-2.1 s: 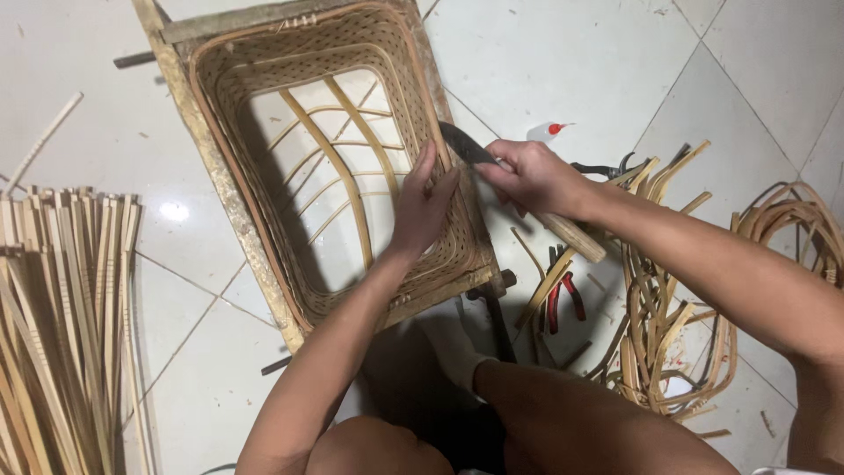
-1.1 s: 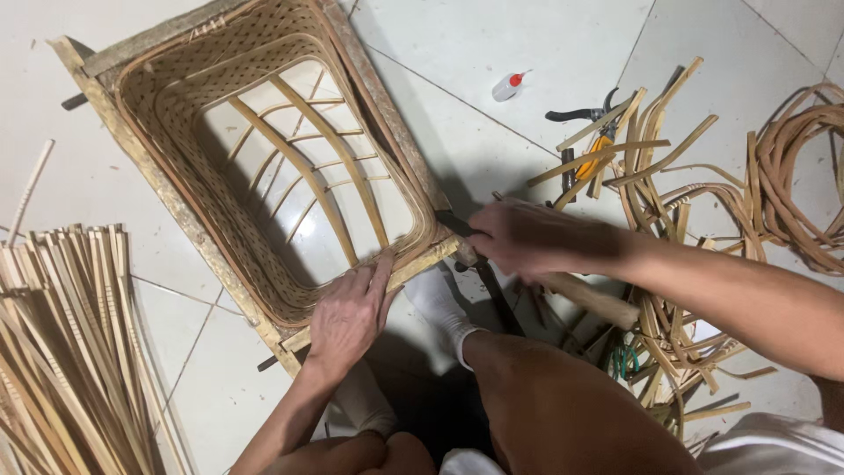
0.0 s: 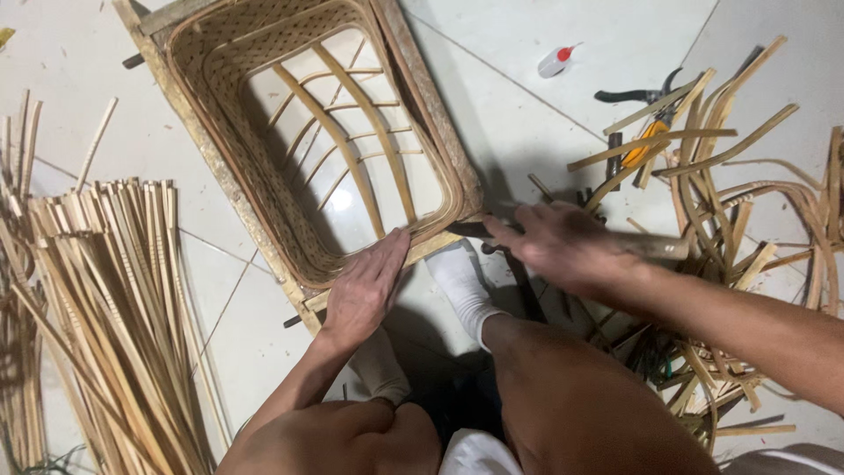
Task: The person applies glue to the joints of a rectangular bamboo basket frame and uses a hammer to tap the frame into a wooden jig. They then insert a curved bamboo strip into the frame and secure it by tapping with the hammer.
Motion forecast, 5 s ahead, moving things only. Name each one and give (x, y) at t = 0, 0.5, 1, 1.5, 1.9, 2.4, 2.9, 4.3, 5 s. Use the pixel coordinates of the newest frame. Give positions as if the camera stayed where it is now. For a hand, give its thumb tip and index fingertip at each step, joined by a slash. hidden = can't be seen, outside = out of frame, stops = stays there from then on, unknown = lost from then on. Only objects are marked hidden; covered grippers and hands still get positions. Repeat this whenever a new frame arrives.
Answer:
knife with long wooden handle: (567, 240) (492, 257) (408, 300) (406, 300) (412, 242) (281, 99) (179, 146) (556, 7) outside
woven basket in wooden jig: (316, 139) (304, 148) (318, 148) (319, 139) (321, 132) (321, 126) (331, 130) (358, 145) (358, 143)
left hand: (405, 268)/(401, 231) (269, 288)/(242, 265) (305, 284)/(273, 260) (310, 275)/(275, 251) (315, 270)/(274, 242) (312, 245)/(262, 224) (312, 235)/(269, 219) (274, 148)/(212, 115) (284, 144)/(215, 124)
right hand: (524, 243)/(487, 215) (492, 274)/(447, 246) (399, 320)/(360, 288) (384, 328)/(359, 289) (409, 269)/(359, 239) (276, 179)/(266, 152) (214, 177)/(208, 158) (456, 58)/(418, 56) (211, 18)/(216, 0)

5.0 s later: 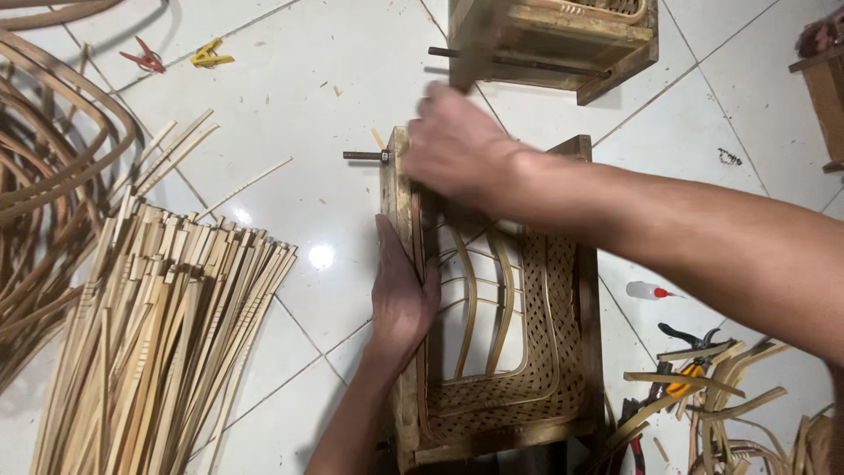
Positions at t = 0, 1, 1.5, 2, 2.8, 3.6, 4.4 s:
knife with long wooden handle: (459, 95) (483, 109) (646, 360) (628, 370) stops
woven basket in wooden jig: (494, 297) (480, 317) (486, 281) (497, 291) (534, 271) stops
long pale bamboo strip: hidden hidden hidden hidden outside (622, 407) outside
left hand: (431, 266)/(379, 220) (422, 277)/(390, 220) (451, 349)/(373, 301) (412, 345)/(393, 335) (186, 448)/(173, 446) outside outside
right hand: (451, 158)/(467, 151) (483, 106)/(482, 102) (614, 311)/(613, 314) (548, 265)/(549, 255) outside/(497, 433) outside outside/(830, 305)

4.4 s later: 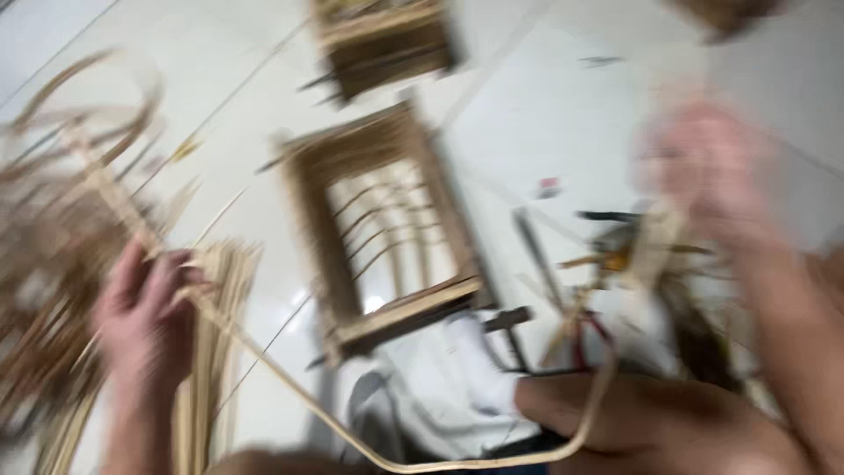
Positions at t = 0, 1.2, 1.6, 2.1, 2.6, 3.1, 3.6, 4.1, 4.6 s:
long pale bamboo strip: (435, 466) (419, 263) (417, 264) (426, 266) (424, 278) (420, 290) (409, 284) (439, 283) (430, 271)
left hand: (171, 271)/(155, 241) (344, 149)/(310, 105) (359, 163)/(351, 120) (384, 207)/(365, 196) (406, 269)/(362, 282) (400, 281)/(378, 290) (462, 300)/(465, 296) (433, 96)/(434, 70) (392, 127)/(401, 127)
right hand: (605, 99)/(575, 107) (531, 138)/(551, 113) (459, 154)/(465, 132) (465, 176)/(465, 146) (472, 182)/(472, 146) (459, 198)/(459, 165) (453, 197)/(456, 168) (467, 208)/(470, 178) (462, 183)/(495, 155)

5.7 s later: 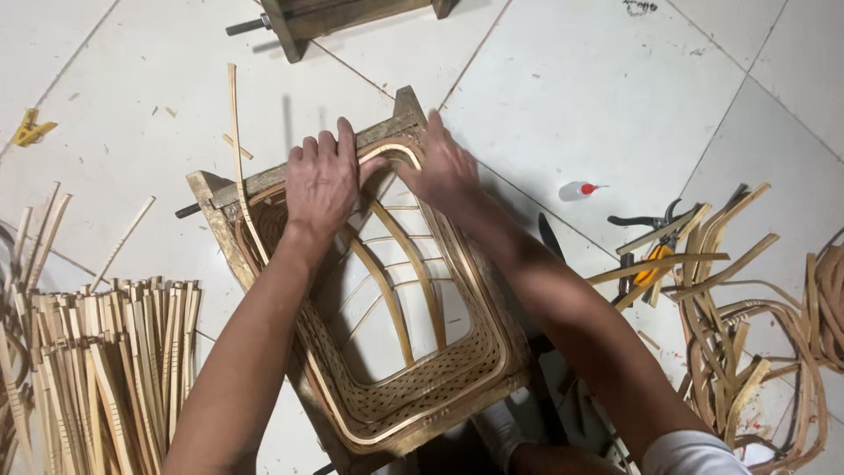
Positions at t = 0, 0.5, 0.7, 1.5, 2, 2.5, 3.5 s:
long pale bamboo strip: (433, 409) (435, 411) (443, 387) (446, 384) (426, 387) (439, 393) (451, 399)
left hand: (383, 158)/(338, 120) (365, 183)/(326, 138) (307, 214)/(240, 181) (277, 273)/(245, 214) (276, 286)/(236, 225) (278, 248)/(209, 221) (271, 237)/(226, 218)
right hand: (396, 164)/(436, 110) (396, 198)/(418, 158) (382, 406)/(389, 396) (397, 444)/(382, 403) (249, 170)/(234, 149) (302, 192)/(297, 186) (267, 205)/(258, 202)

